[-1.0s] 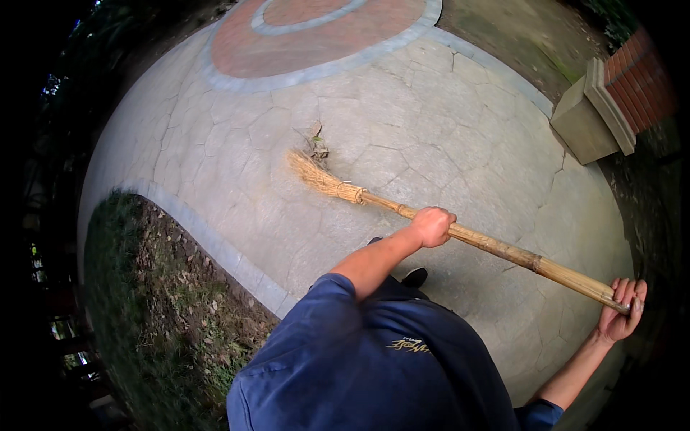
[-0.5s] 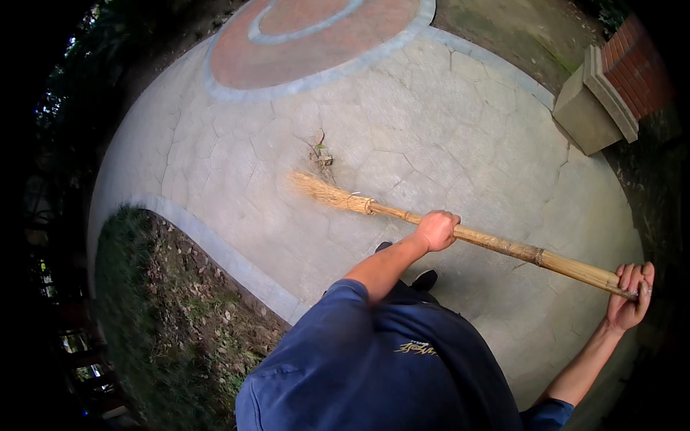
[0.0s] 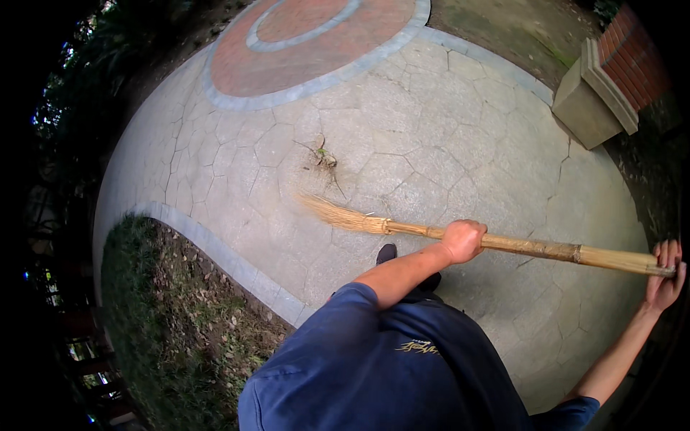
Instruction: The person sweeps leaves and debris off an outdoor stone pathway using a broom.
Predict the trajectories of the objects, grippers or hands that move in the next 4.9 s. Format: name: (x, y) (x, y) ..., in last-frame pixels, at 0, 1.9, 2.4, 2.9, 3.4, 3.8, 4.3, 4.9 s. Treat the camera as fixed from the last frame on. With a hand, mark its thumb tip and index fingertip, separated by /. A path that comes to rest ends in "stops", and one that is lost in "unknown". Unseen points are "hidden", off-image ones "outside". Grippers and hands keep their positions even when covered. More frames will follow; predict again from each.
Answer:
bamboo straw broom: (487, 241) (344, 243) (354, 273) (350, 285) (347, 292) (344, 293) (343, 290) (346, 286)
left hand: (480, 245)/(478, 237) (388, 216)/(383, 213) (375, 255)/(369, 249) (372, 264)/(362, 253) (363, 275)/(351, 260) (362, 275)/(352, 262) (361, 271)/(356, 262) (364, 269)/(358, 262)
right hand: (681, 255)/(679, 248) (560, 96)/(550, 81) (517, 146)/(504, 132) (576, 170)/(503, 130) (570, 177)/(516, 176) (571, 182)/(516, 182) (570, 170)/(509, 169) (545, 174)/(506, 163)

